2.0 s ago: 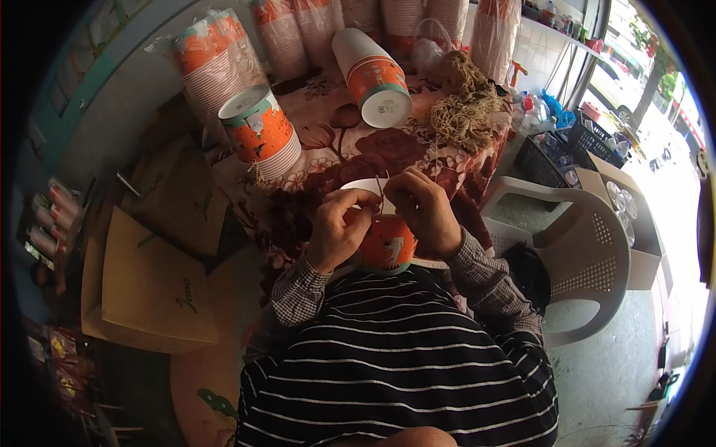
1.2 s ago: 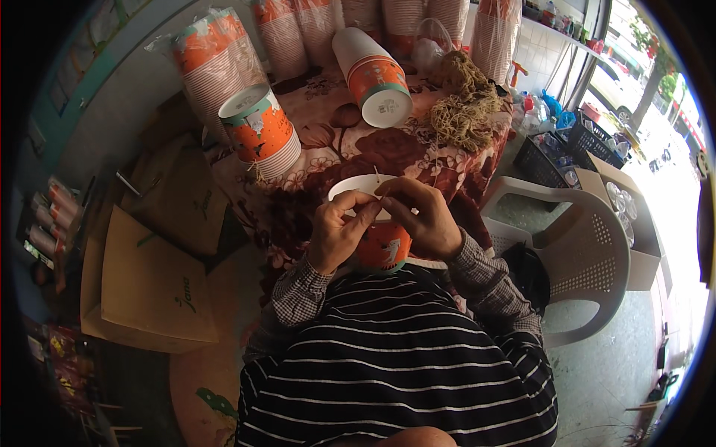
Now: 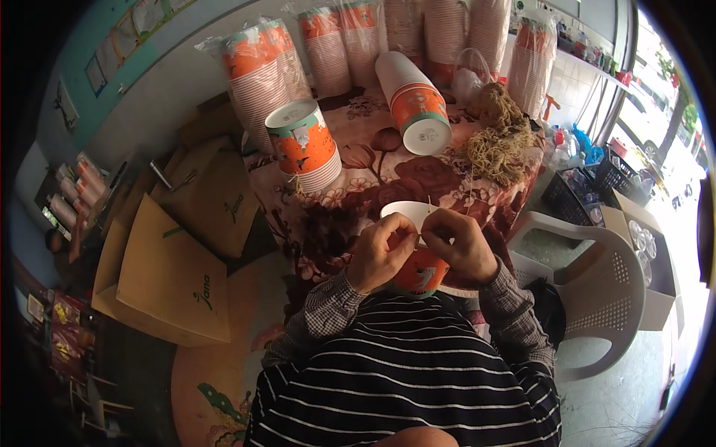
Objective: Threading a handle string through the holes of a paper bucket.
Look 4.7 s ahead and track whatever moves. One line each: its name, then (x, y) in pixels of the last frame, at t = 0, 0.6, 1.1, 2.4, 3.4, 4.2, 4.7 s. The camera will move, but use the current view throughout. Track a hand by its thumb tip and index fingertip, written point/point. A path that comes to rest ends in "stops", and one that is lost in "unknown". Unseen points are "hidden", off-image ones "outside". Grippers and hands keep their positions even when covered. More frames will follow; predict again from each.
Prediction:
orange paper bucket: (418, 255) (414, 257) (405, 248) (421, 256) (413, 257) (417, 260) (412, 254)
left hand: (416, 237)/(413, 232) (425, 239)/(419, 230) (413, 224)/(409, 221) (432, 230)/(431, 224) (425, 233)/(423, 227) (431, 239)/(428, 235) (418, 229)/(415, 228)
right hand: (429, 238)/(429, 231) (431, 233)/(428, 229) (428, 225)/(425, 213) (442, 216)/(435, 222) (439, 218)/(432, 222) (449, 225)/(439, 229) (463, 204)/(452, 211)

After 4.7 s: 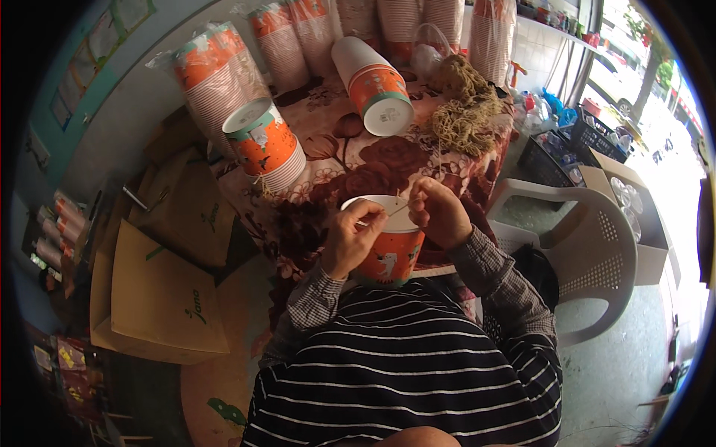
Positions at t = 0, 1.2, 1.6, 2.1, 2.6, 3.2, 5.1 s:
twine handle string: (397, 209) (372, 218) (372, 217) (378, 218) (383, 212) (381, 227) (375, 231)
left hand: (386, 214)/(384, 213) (364, 215)/(364, 214) (371, 221)/(372, 215) (369, 222)/(365, 218) (366, 228)/(362, 225) (370, 235)/(372, 221) (375, 233)/(373, 223)
right hand: (431, 181)/(420, 190) (380, 222)/(377, 210) (383, 222)/(380, 213) (396, 215)/(396, 210) (407, 201)/(405, 199) (393, 247)/(391, 239) (390, 245)/(376, 238)

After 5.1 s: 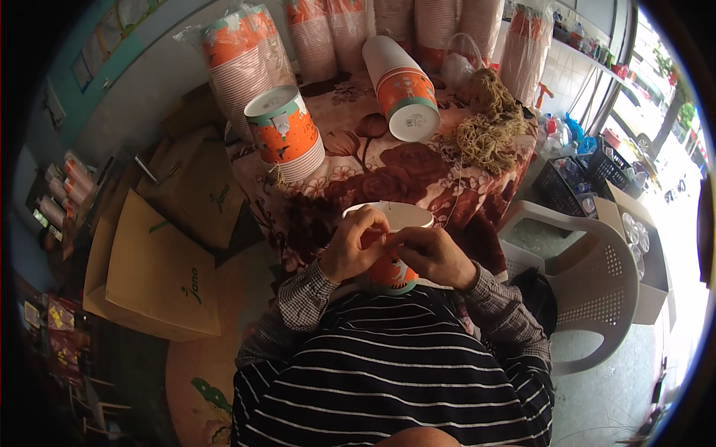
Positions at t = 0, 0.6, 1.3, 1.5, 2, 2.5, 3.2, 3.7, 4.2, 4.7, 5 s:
orange paper bucket: (389, 250) (394, 250) (395, 248) (398, 247) (398, 248) (397, 246) (361, 206) (347, 176) (350, 158) (336, 113) (310, 85)
twine handle string: (388, 236) (383, 234) (401, 222) (411, 221) (409, 238) (410, 237) (371, 205) (345, 135) (330, 144) (316, 107) (286, 94)
left hand: (388, 238)/(388, 227) (388, 242)/(390, 232) (377, 231)/(377, 223) (380, 236)/(382, 226) (377, 244)/(379, 234) (375, 243)/(375, 235) (292, 192)/(298, 180) (290, 182)/(301, 160) (314, 185)/(307, 183) (307, 144)/(302, 145) (272, 150)/(263, 139)
right hand: (403, 252)/(389, 244) (400, 251)/(388, 243) (437, 217)/(429, 209) (457, 207)/(450, 199) (462, 237)/(459, 235) (454, 254)/(445, 241) (475, 208)/(468, 187) (421, 274)/(411, 209) (415, 212)/(418, 193) (380, 132)/(384, 126) (344, 82)/(349, 79)

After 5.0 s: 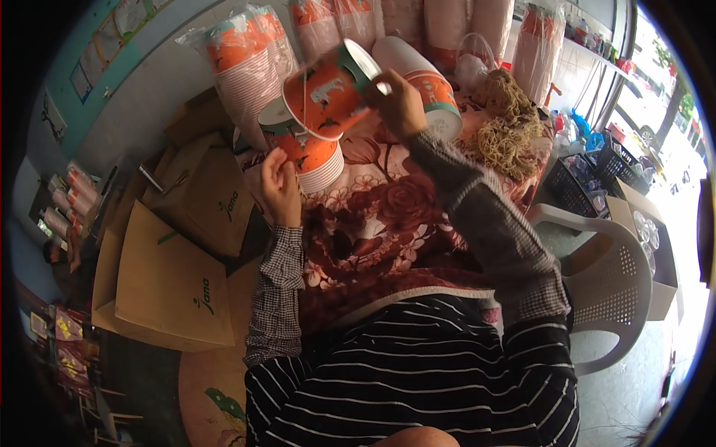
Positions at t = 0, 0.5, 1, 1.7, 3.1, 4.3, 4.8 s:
orange paper bucket: (331, 91) (290, 103) (290, 117) (294, 131) (300, 131) stops
twine handle string: (305, 101) (298, 145) (289, 158) (293, 172) (298, 178) stops
orange paper bucket: (435, 106) (435, 106) (435, 106) (435, 106) (435, 106) (430, 220) (393, 258)
twine handle string: hidden hidden hidden hidden hidden (478, 199) (477, 220)
left hand: (291, 161)/(281, 148) (325, 202)/(302, 178) (328, 208)/(314, 186) (329, 209)/(317, 187) (334, 215)/(329, 195) (397, 264)/(395, 241) (362, 248)/(365, 253)
right hand: (370, 88)/(374, 85) (293, 78)/(292, 74) (283, 95)/(284, 89) (283, 113)/(286, 106) (460, 107)/(465, 99) (463, 219)/(455, 219) (468, 240)/(467, 236)

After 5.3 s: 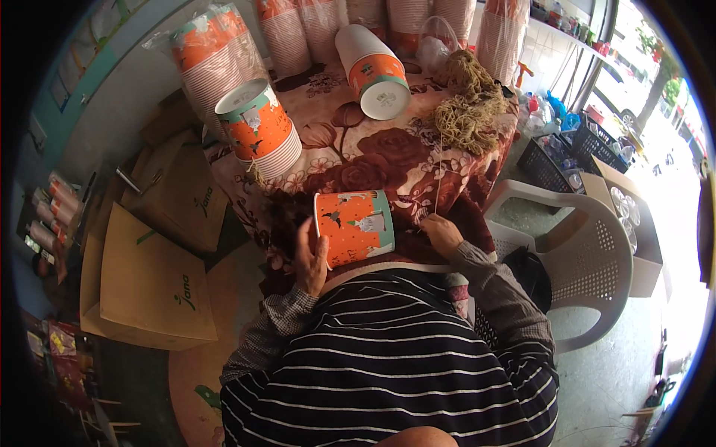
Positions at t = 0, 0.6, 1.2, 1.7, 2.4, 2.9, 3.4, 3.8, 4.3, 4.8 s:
twine handle string: (436, 196) (408, 228) (405, 229) (406, 228) (412, 225) (417, 215) (414, 218) (410, 230) (413, 228) (409, 232)
left hand: (323, 234)/(319, 220) (380, 284)/(371, 287) (376, 277)/(370, 278) (369, 269)/(366, 267) (361, 262)/(365, 257) (392, 275)/(394, 265) (391, 275)/(393, 272) (362, 294)/(366, 292) (305, 289)/(303, 285) (363, 296)/(373, 278)
right hand: (427, 228)/(423, 226) (385, 281)/(383, 275) (385, 281)/(382, 275) (382, 276)/(385, 264) (395, 256)/(398, 249) (402, 244)/(405, 241) (400, 248)/(401, 246) (387, 274)/(389, 272) (395, 261)/(394, 262) (394, 279)/(394, 274)

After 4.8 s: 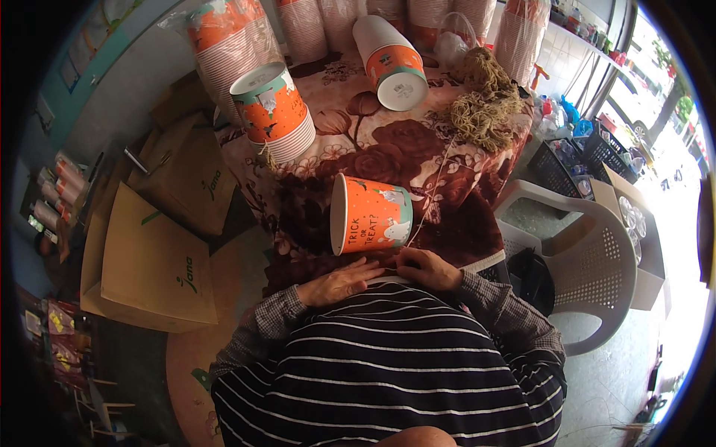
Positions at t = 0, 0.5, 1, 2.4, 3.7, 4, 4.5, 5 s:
orange paper bucket: (371, 215) (371, 215) (371, 215) (409, 222) stops
twine handle string: (420, 226) (418, 210) (419, 213) (415, 223) stops
left hand: (370, 287)/(381, 270) (368, 237)/(363, 237) (379, 237)/(374, 241) (388, 262)/(389, 256) (392, 272)/(393, 265) stops
right hand: (401, 272)/(401, 267) (394, 242)/(396, 242) (393, 247)/(393, 242) (419, 227)/(424, 224) (420, 231)/(423, 225) (421, 232)/(424, 226) (420, 230)/(423, 225) (424, 226)/(428, 221)

